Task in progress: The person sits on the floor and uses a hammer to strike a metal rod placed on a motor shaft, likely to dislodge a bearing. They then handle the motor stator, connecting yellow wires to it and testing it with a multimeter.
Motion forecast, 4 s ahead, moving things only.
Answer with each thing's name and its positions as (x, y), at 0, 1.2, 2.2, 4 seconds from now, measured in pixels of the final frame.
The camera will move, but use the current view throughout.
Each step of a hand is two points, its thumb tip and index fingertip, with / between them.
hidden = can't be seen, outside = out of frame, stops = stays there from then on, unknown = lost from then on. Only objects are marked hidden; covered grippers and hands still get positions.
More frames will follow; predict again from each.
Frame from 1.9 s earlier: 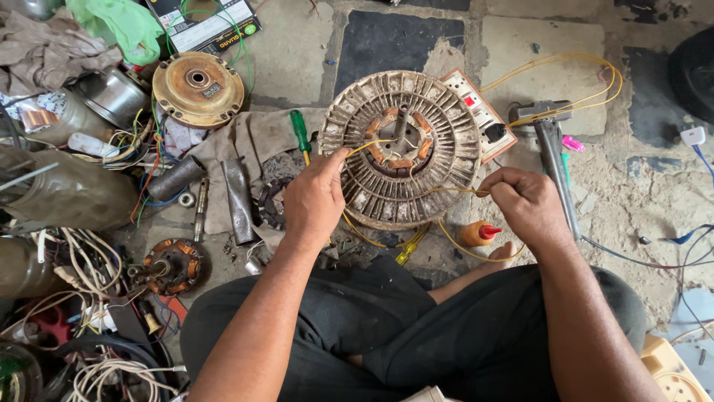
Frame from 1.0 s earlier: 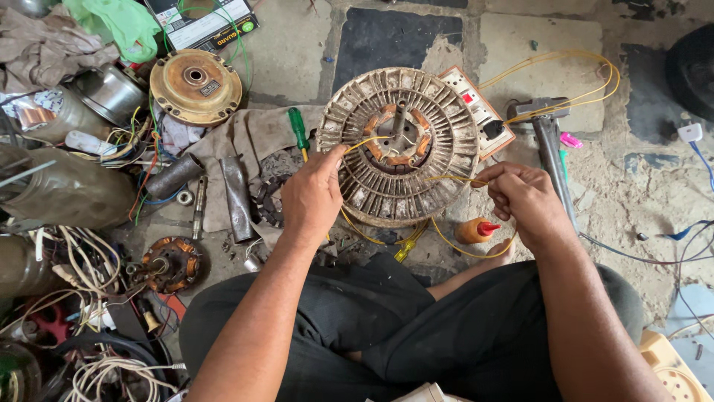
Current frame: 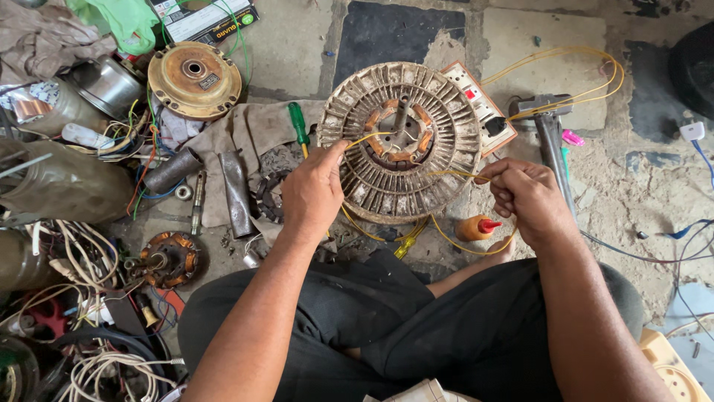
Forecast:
yellow test wire: (357, 141) (353, 137) (390, 190) (278, 168)
yellow test wire: (469, 174) (473, 153) (406, 242) hidden
left hand: (337, 159)/(344, 141) (333, 158)/(340, 140) (387, 220)/(393, 217) (315, 201)/(278, 183)
right hand: (500, 179)/(483, 179) (503, 166)/(491, 164) (421, 231)/(416, 219) unknown

